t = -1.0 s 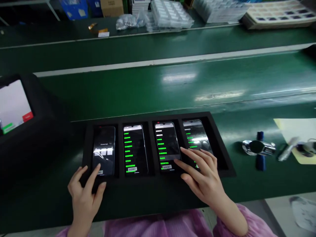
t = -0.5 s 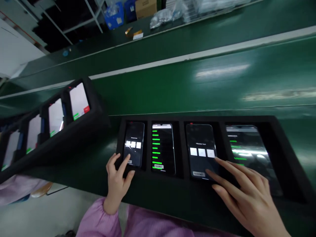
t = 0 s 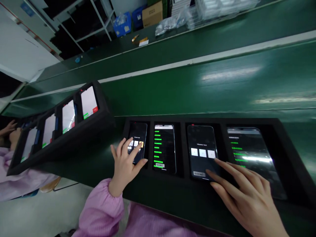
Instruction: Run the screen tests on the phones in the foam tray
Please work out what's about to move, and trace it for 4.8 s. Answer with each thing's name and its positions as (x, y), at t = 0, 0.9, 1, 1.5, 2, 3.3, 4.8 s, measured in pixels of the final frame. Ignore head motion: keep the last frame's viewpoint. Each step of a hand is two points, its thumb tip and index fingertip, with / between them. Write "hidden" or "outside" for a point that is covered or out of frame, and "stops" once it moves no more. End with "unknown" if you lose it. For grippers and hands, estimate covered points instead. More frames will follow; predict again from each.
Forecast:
left hand: (143, 157)/(141, 144) (160, 175)/(155, 158) (160, 175)/(155, 157) (148, 170)/(147, 156) (134, 166)/(131, 154) (127, 168)/(122, 156) (127, 170)/(119, 154)
right hand: (214, 180)/(209, 171) (214, 179)/(208, 171) (215, 180)/(209, 172) (216, 168)/(214, 155) (289, 205)/(268, 186) (203, 189)/(198, 175) (261, 135)/(259, 133)

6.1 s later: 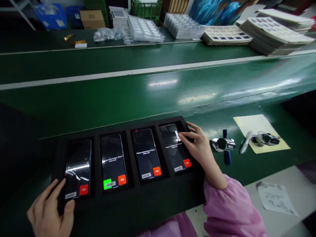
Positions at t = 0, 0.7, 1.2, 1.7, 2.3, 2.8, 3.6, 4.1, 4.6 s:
left hand: (71, 197)/(62, 179) (107, 202)/(106, 186) (60, 211)/(55, 198) (68, 210)/(63, 197) (69, 210)/(65, 196) (63, 211)/(63, 195) (67, 208)/(61, 194) (66, 208)/(63, 194) (71, 159)/(72, 146)
right hand: (179, 133)/(177, 133) (157, 167)/(153, 167) (146, 180)/(142, 180) (159, 184)/(146, 180) (157, 177)/(150, 173) unknown

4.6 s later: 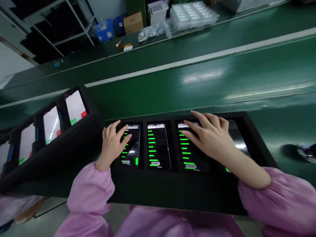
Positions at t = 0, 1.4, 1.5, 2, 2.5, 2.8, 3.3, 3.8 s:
left hand: (128, 136)/(127, 128) (134, 135)/(130, 126) (133, 135)/(130, 126) (126, 139)/(123, 131) (128, 142)/(126, 134) (128, 142)/(127, 135) (142, 143)/(142, 133) (150, 143)/(150, 134)
right hand: (185, 132)/(186, 123) (232, 126)/(218, 122) (229, 126)/(216, 122) (237, 136)/(222, 132) unknown

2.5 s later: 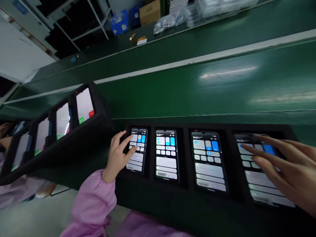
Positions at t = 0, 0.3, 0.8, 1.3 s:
left hand: (133, 145)/(132, 136) (134, 145)/(134, 137) (149, 148)/(150, 137) (158, 149)/(158, 140)

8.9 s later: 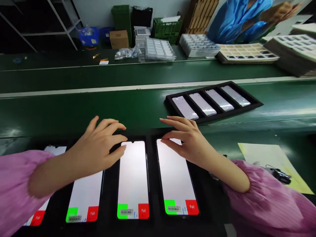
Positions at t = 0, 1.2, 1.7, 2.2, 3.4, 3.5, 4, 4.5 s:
clear screen film: (177, 176) hidden hidden (167, 148) (164, 135) (166, 139) (184, 175) (184, 175)
clear screen film: (133, 179) (133, 179) (133, 179) (133, 179) (133, 179) (133, 179) (135, 192) (137, 205)

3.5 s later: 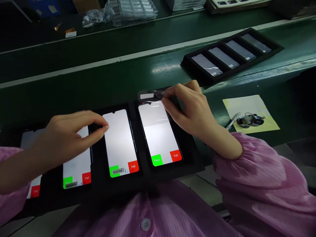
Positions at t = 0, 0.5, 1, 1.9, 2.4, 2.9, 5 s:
clear screen film: (153, 107) (173, 135) (173, 135) (173, 135) (173, 135) (173, 135) hidden
clear screen film: (121, 144) (126, 153) (130, 163) (113, 132) (116, 134) stops
clear screen film: (77, 165) (77, 165) (77, 165) (77, 165) (61, 168) (85, 119) (60, 132)
clear screen film: (31, 158) (31, 158) (31, 158) (31, 158) (31, 158) (31, 158) (23, 155)

